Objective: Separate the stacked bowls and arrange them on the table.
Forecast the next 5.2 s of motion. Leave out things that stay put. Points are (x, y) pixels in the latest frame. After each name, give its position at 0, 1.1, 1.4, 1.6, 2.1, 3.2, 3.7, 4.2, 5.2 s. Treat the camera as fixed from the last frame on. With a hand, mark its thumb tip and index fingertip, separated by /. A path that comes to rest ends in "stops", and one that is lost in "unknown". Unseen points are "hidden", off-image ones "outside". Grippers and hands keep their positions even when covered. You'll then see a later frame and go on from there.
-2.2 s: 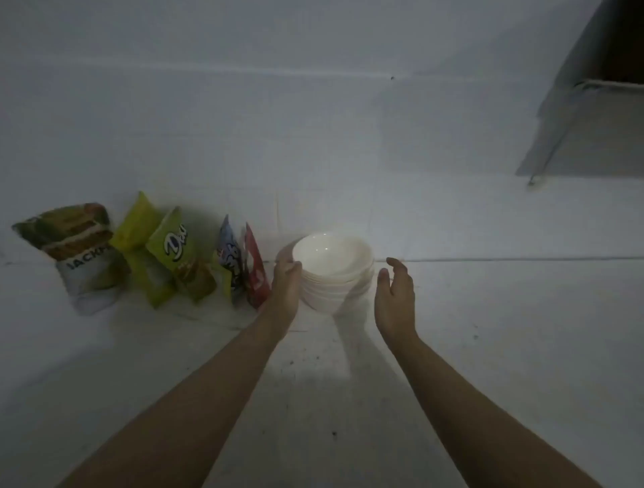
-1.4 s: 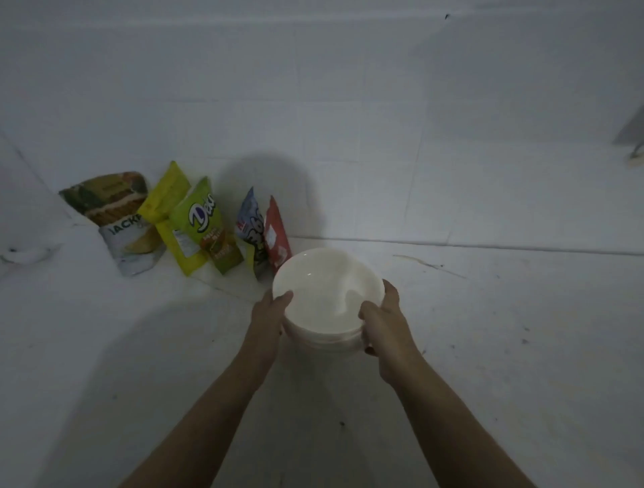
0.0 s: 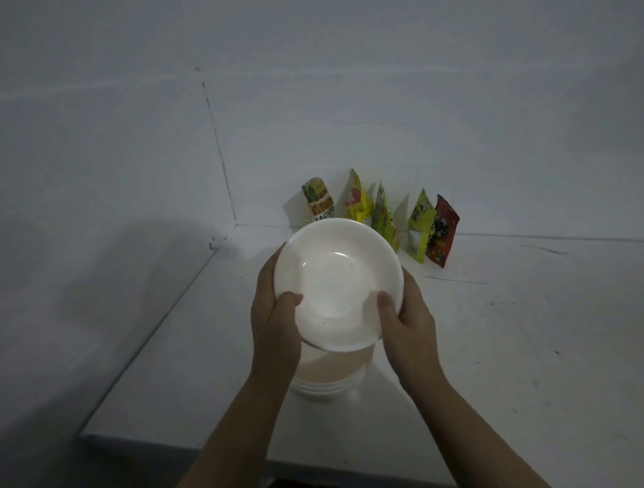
shallow white bowl: (338, 284) (610, 310) (613, 298) stops
shallow white bowl: hidden (496, 317) (499, 322) (513, 321) (515, 286) (514, 292) stops
shallow white bowl: hidden hidden hidden hidden (469, 330) (477, 288) (414, 267) (410, 276) (410, 276)
shallow white bowl: hidden hidden hidden hidden hidden (467, 308) (356, 244) (315, 249) (317, 272)
deep white bowl: (332, 364) (332, 364) (332, 364) (332, 364) (332, 364) (332, 364) (332, 364) (332, 364) (324, 337)
left hand: (306, 294)/(292, 249) (486, 302)/(471, 295) (493, 308)/(474, 300) (507, 308)/(487, 297) (456, 315)/(441, 308) (435, 286)/(437, 269) (324, 236)/(309, 217) (280, 233)/(281, 226) (285, 283)/(289, 281)
right hand: (379, 287)/(388, 259) (641, 328)/outside (642, 330)/(625, 332) (580, 315)/(565, 309) (591, 274)/(571, 265) (543, 267)/(525, 255) (433, 287)/(446, 276) (425, 304)/(430, 305) (360, 285)/(346, 297)

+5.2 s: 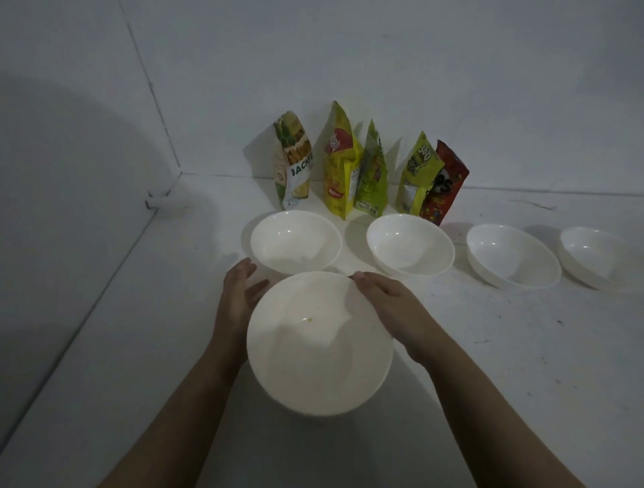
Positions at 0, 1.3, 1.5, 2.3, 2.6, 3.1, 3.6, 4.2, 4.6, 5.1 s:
deep white bowl: (319, 342) (435, 354) (471, 340) (535, 296) (566, 339) (607, 302) (610, 279) (623, 280) (607, 310) (593, 312)
deep white bowl: hidden (397, 350) (408, 322) (494, 246) (514, 284) (509, 305) (451, 305) (441, 316) (443, 314) (448, 318)
deep white bowl: hidden (378, 365) (363, 332) (383, 335) (371, 331) stops
left hand: (257, 266)/(260, 261) (420, 315)/(402, 266) (347, 297)/(357, 265) (368, 315)/(373, 283) (516, 335)/(500, 263) outside/(622, 280) (497, 317)/(470, 297) (484, 338)/(456, 318) (483, 344)/(455, 320) (478, 335)/(459, 313)
right hand: (361, 269)/(342, 283) (423, 292)/(392, 303) (466, 284)/(441, 297) (611, 284)/(601, 251) outside/(619, 279) outside/(595, 310) outside outside outside outside/(626, 332)

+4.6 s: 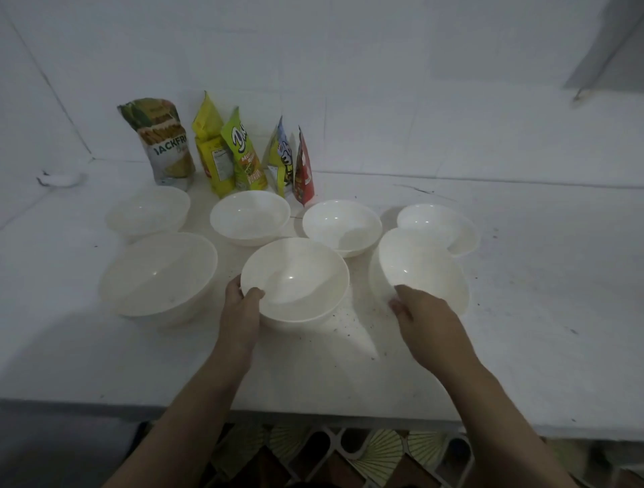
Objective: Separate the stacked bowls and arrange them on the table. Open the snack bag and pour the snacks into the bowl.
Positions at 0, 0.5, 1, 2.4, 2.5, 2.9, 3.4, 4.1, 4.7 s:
deep white bowl: (295, 281) (294, 283) (288, 282) (374, 294) stops
jackfruit snack bag: (161, 142) (161, 142) (161, 142) (161, 142) (161, 142) (159, 142) (126, 107) (54, 188) (38, 243)
left hand: (259, 290)/(250, 272) (246, 280)/(247, 265) (242, 274)/(243, 262) (84, 159)/(93, 148) (77, 147)/(84, 134) (65, 138)/(73, 128) (61, 135)/(68, 126) (20, 197)/(59, 212) outside/(21, 225)
right hand: (394, 298)/(394, 309) (379, 292)/(376, 280) (330, 301)/(321, 296) (128, 141)/(132, 135) (119, 120)/(128, 119) (136, 121)/(175, 122) (127, 90)/(145, 90) outside/(16, 170) (13, 215)/(22, 238)

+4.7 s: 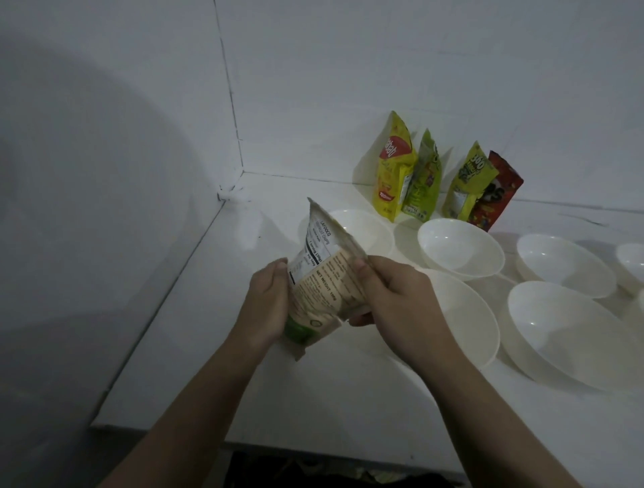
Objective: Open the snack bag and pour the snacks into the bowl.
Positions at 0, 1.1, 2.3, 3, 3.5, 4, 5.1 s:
jackfruit snack bag: (322, 280) (328, 287) (332, 291) (344, 277) (340, 265) (332, 268) (290, 193)
left hand: (280, 259)/(300, 259) (341, 241)/(340, 267) (327, 245)/(315, 271) (299, 232)/(295, 260) unknown
right hand: (360, 259)/(349, 282) (342, 242)/(332, 266) (353, 264)/(356, 289) (398, 260)/(366, 252) (400, 244)/(363, 215) (386, 235)/(376, 268) (347, 146)/(343, 160)

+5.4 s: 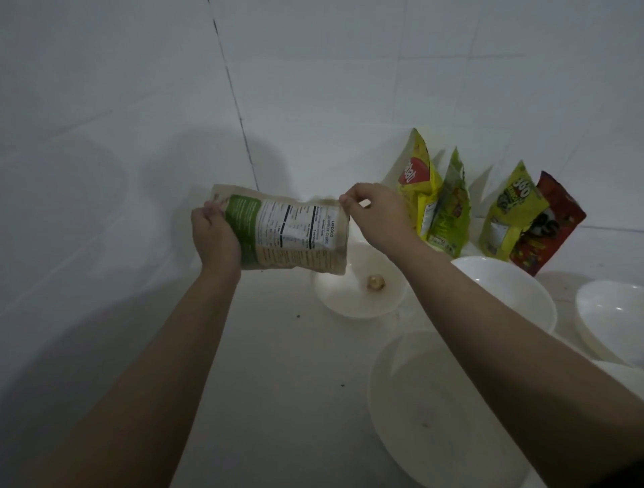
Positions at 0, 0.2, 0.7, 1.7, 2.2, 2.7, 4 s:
jackfruit snack bag: (283, 231) (281, 231) (276, 238) (282, 236) (278, 240) (275, 239) (428, 226)
left hand: (206, 203)/(221, 214) (204, 203)/(218, 214) (201, 207)/(215, 217) (200, 206)/(218, 216) (198, 206)/(214, 213) (194, 211)/(211, 219) (351, 185)/(360, 199)
right hand: (344, 194)/(343, 207) (341, 196)/(343, 208) (336, 202)/(341, 214) (341, 201)/(347, 214) (340, 202)/(344, 213) (337, 193)/(340, 205) (525, 199)/(517, 213)

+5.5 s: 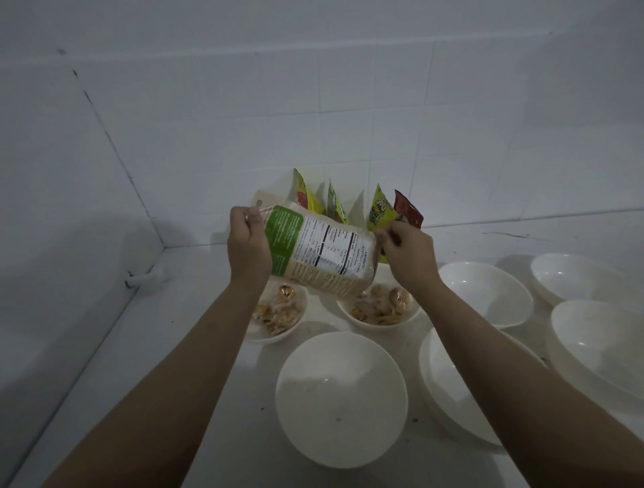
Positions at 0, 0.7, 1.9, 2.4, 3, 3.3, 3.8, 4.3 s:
jackfruit snack bag: (315, 247) (334, 218) (366, 231) (374, 222) (368, 239) (380, 220) (374, 226) (346, 214)
left hand: (251, 208)/(260, 221) (286, 239)/(263, 232) (336, 221)/(338, 203) (340, 206)/(347, 193) (345, 183)/(347, 182) (359, 222)/(357, 206) (333, 264)/(337, 252) (308, 218)/(313, 205)
right hand: (381, 229)/(383, 244) (404, 233)/(397, 235) (418, 207)/(408, 192) (408, 182)/(403, 184) (402, 195)/(392, 191) (424, 178)/(414, 172) (419, 179)/(407, 176) (377, 260)/(375, 248)

